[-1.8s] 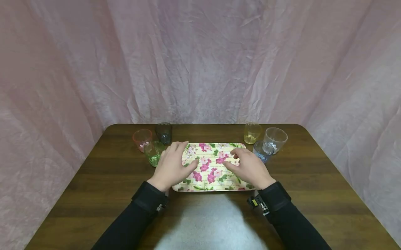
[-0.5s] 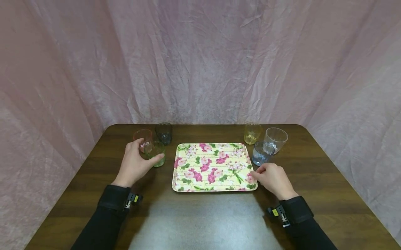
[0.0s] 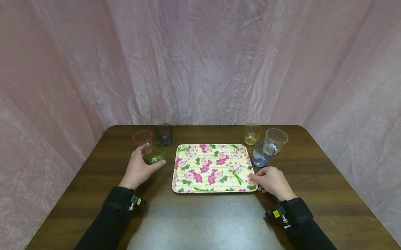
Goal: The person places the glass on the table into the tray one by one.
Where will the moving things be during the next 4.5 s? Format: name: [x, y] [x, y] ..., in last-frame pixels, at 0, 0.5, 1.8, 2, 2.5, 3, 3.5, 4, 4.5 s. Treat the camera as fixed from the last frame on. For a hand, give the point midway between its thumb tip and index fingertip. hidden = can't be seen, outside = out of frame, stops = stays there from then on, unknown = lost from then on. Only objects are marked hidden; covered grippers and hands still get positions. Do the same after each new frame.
green glass: [155, 155] [155, 154] [159, 149] [160, 148] [162, 146] [165, 145] [171, 145] [176, 145] [179, 145]
left hand: [153, 152] [153, 152] [158, 146] [158, 145] [161, 144] [164, 143] [170, 143] [175, 143] [178, 144]

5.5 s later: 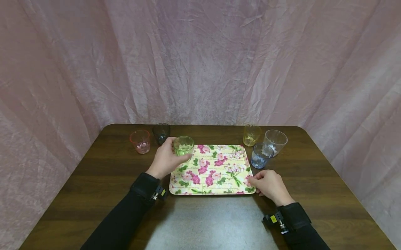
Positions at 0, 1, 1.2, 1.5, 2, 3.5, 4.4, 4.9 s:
green glass: [184, 147] [195, 147] [197, 148] [200, 150] [205, 151] [222, 149] [230, 145] [231, 143]
left hand: [183, 146] [194, 147] [196, 148] [200, 149] [204, 151] [220, 148] [227, 144] [229, 143]

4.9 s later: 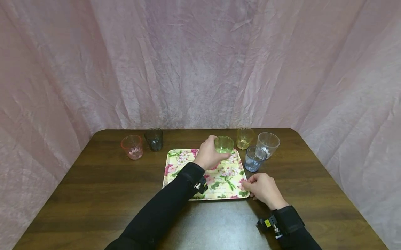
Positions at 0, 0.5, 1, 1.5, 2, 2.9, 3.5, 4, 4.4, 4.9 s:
left hand: [222, 146] [221, 148] [221, 148] [223, 148] [222, 147] [210, 142] [197, 141] [183, 137] [171, 132] [157, 126]

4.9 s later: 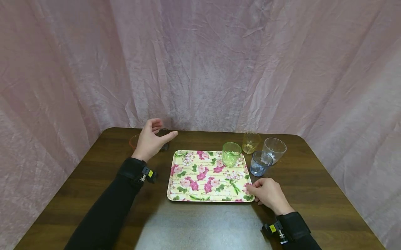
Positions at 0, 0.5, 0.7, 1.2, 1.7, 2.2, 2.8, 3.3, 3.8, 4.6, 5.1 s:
pink-red glass: [135, 142] [135, 142] [135, 142] [135, 142] [135, 142] [135, 142] [141, 146] [140, 146] [139, 145] [139, 138] [141, 135]
left hand: [166, 126] [150, 119] [145, 119] [136, 126] [136, 134] [140, 139] [141, 144] [141, 144] [141, 143] [140, 135] [143, 133]

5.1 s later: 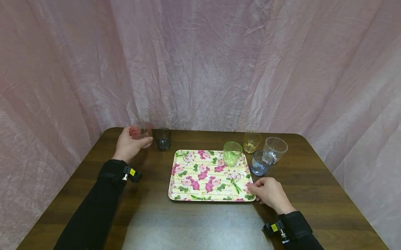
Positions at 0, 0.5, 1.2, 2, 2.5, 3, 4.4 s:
pink-red glass: [142, 135] [144, 133] [149, 132] [158, 132] [164, 133] [170, 134] [187, 139]
left hand: [144, 133] [146, 131] [151, 130] [159, 131] [165, 132] [171, 133] [188, 137]

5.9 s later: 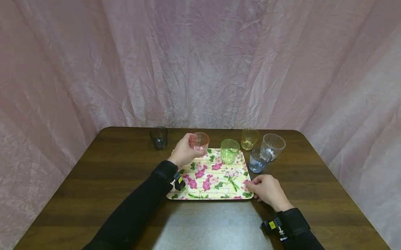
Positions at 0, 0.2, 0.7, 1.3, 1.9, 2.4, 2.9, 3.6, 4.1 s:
pink-red glass: [199, 144] [202, 145] [206, 149] stops
left hand: [200, 144] [202, 145] [206, 148] [207, 151] [207, 151] [205, 148] [203, 145] [194, 140] [184, 131]

